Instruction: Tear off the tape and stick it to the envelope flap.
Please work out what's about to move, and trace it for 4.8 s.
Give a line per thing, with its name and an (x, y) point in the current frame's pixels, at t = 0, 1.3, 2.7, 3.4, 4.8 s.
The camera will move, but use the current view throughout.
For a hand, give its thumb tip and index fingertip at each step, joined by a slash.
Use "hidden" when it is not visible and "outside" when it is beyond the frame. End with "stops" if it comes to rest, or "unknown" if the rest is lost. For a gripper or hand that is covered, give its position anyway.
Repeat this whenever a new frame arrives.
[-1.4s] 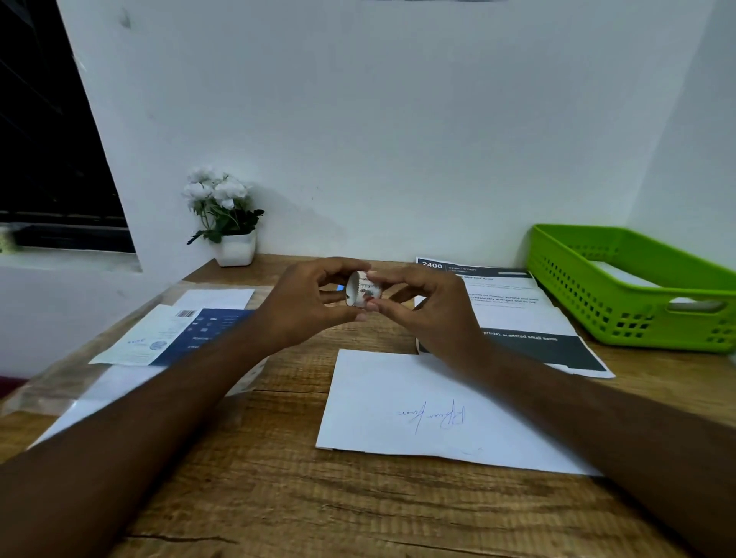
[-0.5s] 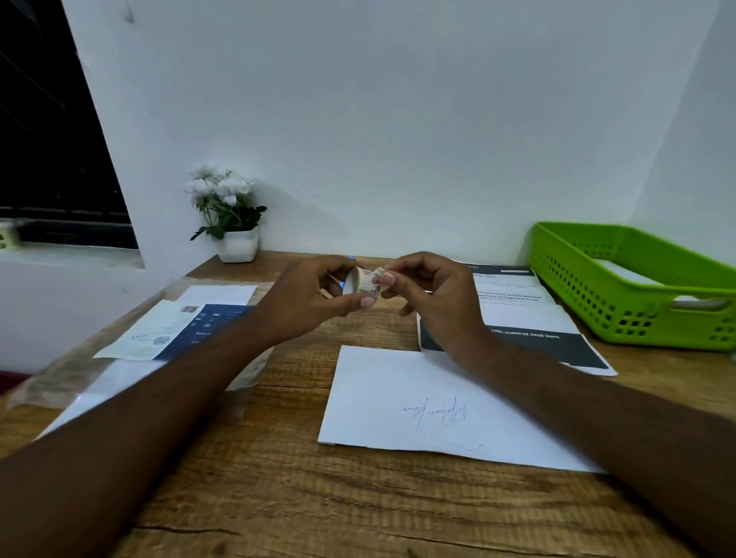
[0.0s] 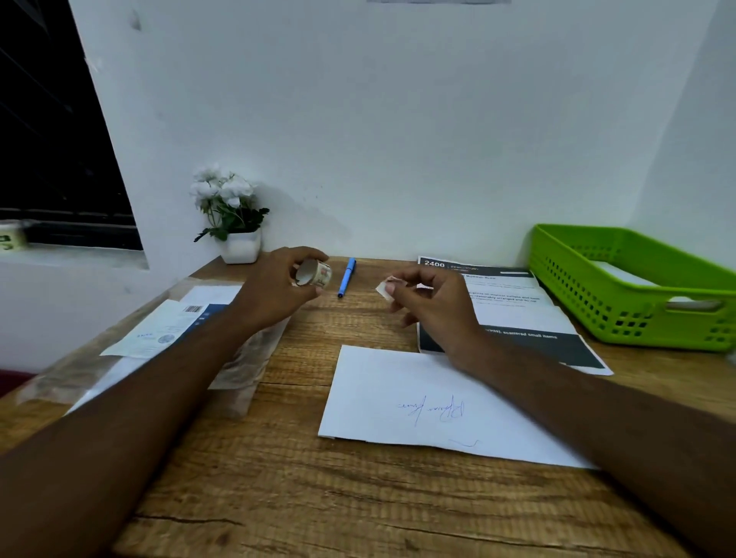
stamp-like piece of tape: (388, 289) (392, 271) (411, 248) (501, 295) (499, 316)
white envelope with handwriting: (443, 406) (443, 406) (443, 406) (461, 411) (399, 379)
left hand: (323, 289)/(326, 257) (369, 254)/(370, 272) (392, 256)/(403, 254) (466, 392)/(448, 359) (482, 298)/(486, 292)
right hand: (387, 287)/(387, 283) (397, 274)/(397, 274) (415, 242)/(417, 244) (505, 292)/(495, 295) (505, 308)/(496, 306)

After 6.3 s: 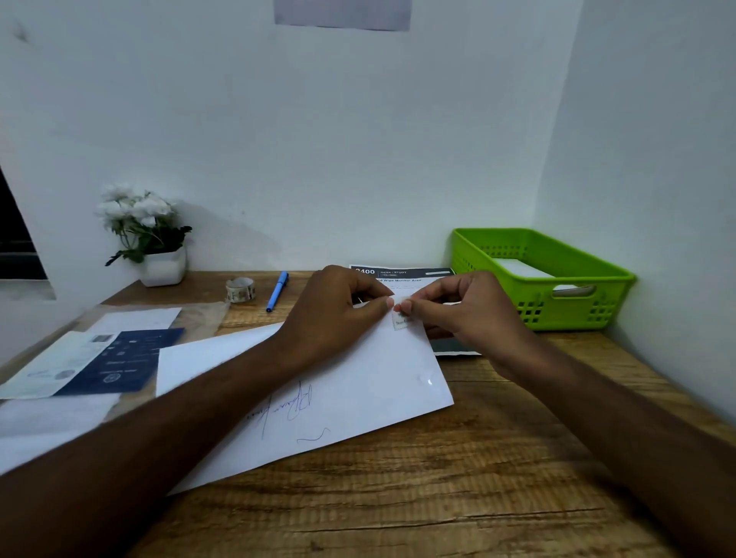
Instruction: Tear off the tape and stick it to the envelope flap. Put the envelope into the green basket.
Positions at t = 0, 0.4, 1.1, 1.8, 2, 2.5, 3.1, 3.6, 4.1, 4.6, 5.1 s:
stamp-like piece of tape: (403, 318) (403, 318) (403, 318) (400, 323) (399, 325) (397, 328) (399, 327) (422, 301) (448, 277) (445, 280) (441, 283)
white envelope with handwriting: (316, 388) (317, 389) (315, 387) (315, 390) (305, 392) (305, 387) (306, 385) (330, 350) (370, 304) (387, 298) (379, 241)
left hand: (391, 296)/(399, 300) (393, 298)/(398, 303) (392, 296)/(398, 302) (411, 302)/(402, 312) (403, 304)/(397, 314) (393, 323)/(391, 291) (404, 316)/(401, 277) (362, 283)/(368, 245) (423, 354)/(414, 382) (409, 355)/(406, 371) (389, 313)/(388, 332)
right hand: (398, 308)/(407, 310) (393, 306)/(406, 310) (399, 313)/(411, 310) (395, 336)/(405, 308) (391, 336)/(398, 318) (394, 323)/(400, 316) (399, 301)/(394, 311) (422, 282)/(415, 288) (445, 268)/(449, 259) (445, 283)/(446, 268) (442, 276)/(454, 253)

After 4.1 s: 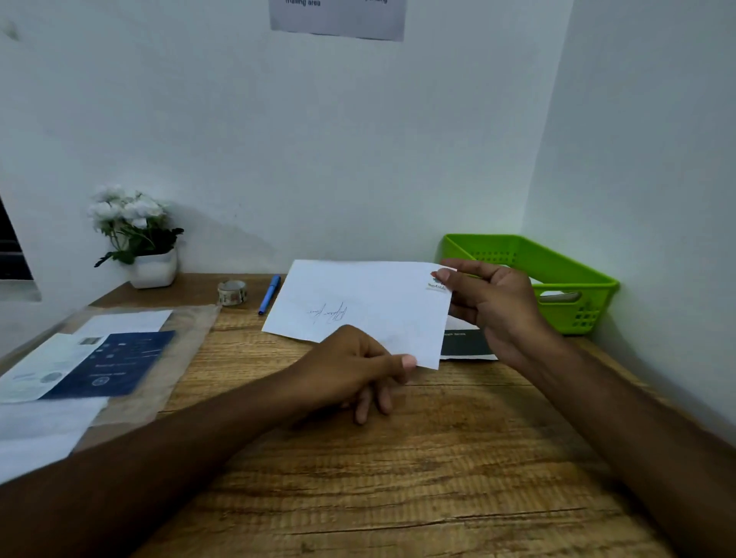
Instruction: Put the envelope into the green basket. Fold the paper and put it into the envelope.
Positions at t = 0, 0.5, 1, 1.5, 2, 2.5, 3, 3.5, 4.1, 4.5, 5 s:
stamp-like piece of tape: (439, 282) (436, 285) (432, 288) (429, 292) (483, 288) hidden hidden hidden hidden hidden hidden
white envelope with handwriting: (362, 308) (379, 303) (372, 247) (351, 228) (420, 241) (524, 260) (550, 265) (539, 270) (520, 276) stops
printed paper sheet with dark bands: (463, 339) (463, 339) (463, 339) (463, 339) (463, 339) (463, 339) (463, 339) (463, 339) (463, 339) (421, 325) (378, 338)
left hand: (413, 358)/(404, 386) (400, 359)/(397, 374) (381, 317)/(380, 336) (352, 294)/(356, 277) (409, 273)/(392, 243) (526, 291)/(493, 262) (543, 276)/(513, 259) (529, 281)/(513, 276) (483, 259)/(475, 247) (394, 318)/(379, 311) (351, 336)/(349, 326)
right hand: (436, 274)/(440, 265) (436, 288)/(437, 273) (434, 281)/(444, 259) (427, 289)/(420, 269) (472, 262)/(469, 236) (573, 268)/(564, 261) (584, 263)/(574, 267) (564, 277)/(565, 278) (540, 255)/(544, 277) (421, 358)/(415, 330) (395, 371)/(391, 369)

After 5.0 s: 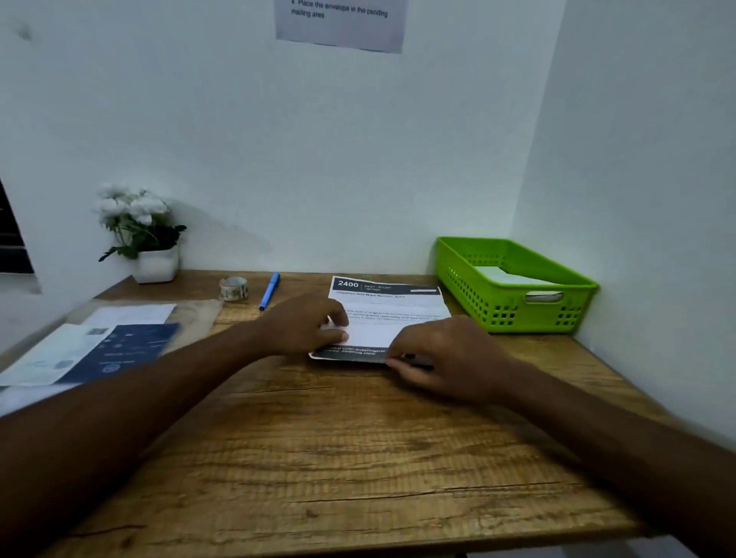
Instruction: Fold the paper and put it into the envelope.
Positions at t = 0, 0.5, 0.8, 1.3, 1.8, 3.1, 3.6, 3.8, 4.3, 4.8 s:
printed paper sheet with dark bands: (383, 319) (374, 348) (374, 349) (366, 346) (370, 361) (373, 366) (373, 362) (373, 358) (359, 344) (359, 346)
left hand: (349, 330)/(347, 321) (328, 352)/(326, 351) (318, 328)/(304, 318) (321, 321)/(303, 284) (303, 317)/(312, 307) (329, 329)/(321, 308) (330, 330)/(318, 301) (319, 323)/(312, 297) (302, 323)/(311, 314) (298, 318)/(313, 317)
right hand: (391, 361)/(387, 360) (401, 326)/(394, 312) (390, 332)/(403, 286) (399, 324)/(422, 263) (402, 326)/(401, 302) (404, 333)/(394, 312) (402, 335)/(392, 300) (399, 332)/(393, 296) (405, 327)/(397, 319) (395, 331)/(395, 328)

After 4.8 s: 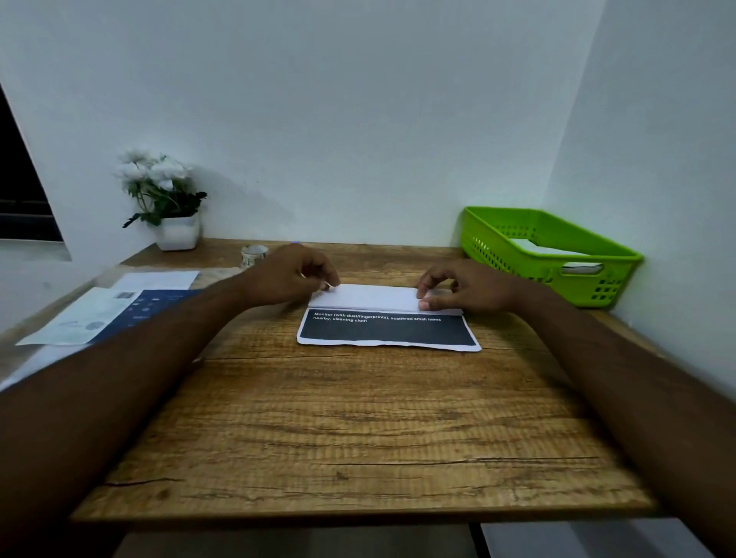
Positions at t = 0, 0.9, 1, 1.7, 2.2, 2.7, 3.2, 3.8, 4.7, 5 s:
printed paper sheet with dark bands: (385, 315) (387, 318) (386, 316) (380, 295) (377, 305) (361, 309) (359, 315) (367, 330) (377, 335) (377, 335)
white envelope with yellow flap strip: (48, 356) (48, 356) (48, 356) (48, 356) (48, 356) (48, 356) (48, 356) (48, 356) (48, 356) (27, 397)
left hand: (321, 287)/(336, 285) (343, 309)/(347, 272) (344, 309)/(349, 268) (332, 287)/(337, 269) (349, 301)/(344, 295) (348, 307)/(346, 296) (356, 313)/(346, 305) (308, 329)/(318, 314) (98, 343)/(102, 342) (75, 328)/(80, 328)
right hand: (420, 302)/(420, 298) (417, 311)/(407, 277) (417, 311)/(409, 274) (415, 290)/(415, 265) (410, 304)/(411, 294) (372, 322)/(358, 289) (368, 321)/(347, 299) (434, 347)/(422, 339) (217, 366)/(206, 357) (126, 393)/(75, 379)

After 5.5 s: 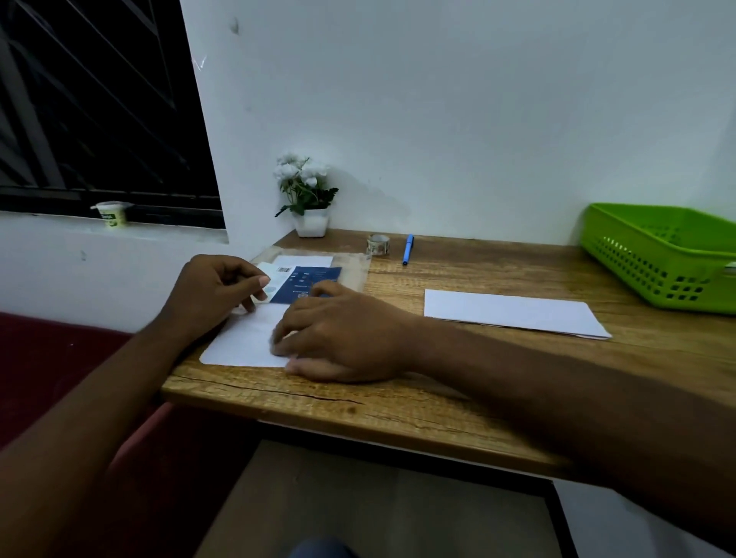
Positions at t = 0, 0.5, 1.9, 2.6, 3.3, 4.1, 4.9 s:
printed paper sheet with dark bands: (514, 313) (514, 313) (514, 313) (514, 313) (514, 313) (514, 309) (576, 259)
white envelope with yellow flap strip: (255, 329) (271, 346) (412, 244) (435, 248) (433, 252) (403, 239) (380, 239)
left hand: (264, 279)/(266, 280) (269, 284)/(273, 284) (433, 211)/(421, 204) (474, 300)/(476, 203) (476, 290)/(483, 208) (425, 275)/(433, 197) (406, 276)/(410, 203)
right hand: (287, 362)/(280, 349) (281, 417)/(270, 365) (529, 241)/(498, 238) (514, 254)/(507, 247) (517, 256)/(509, 248) (540, 325)/(528, 293) (589, 268)/(595, 257)

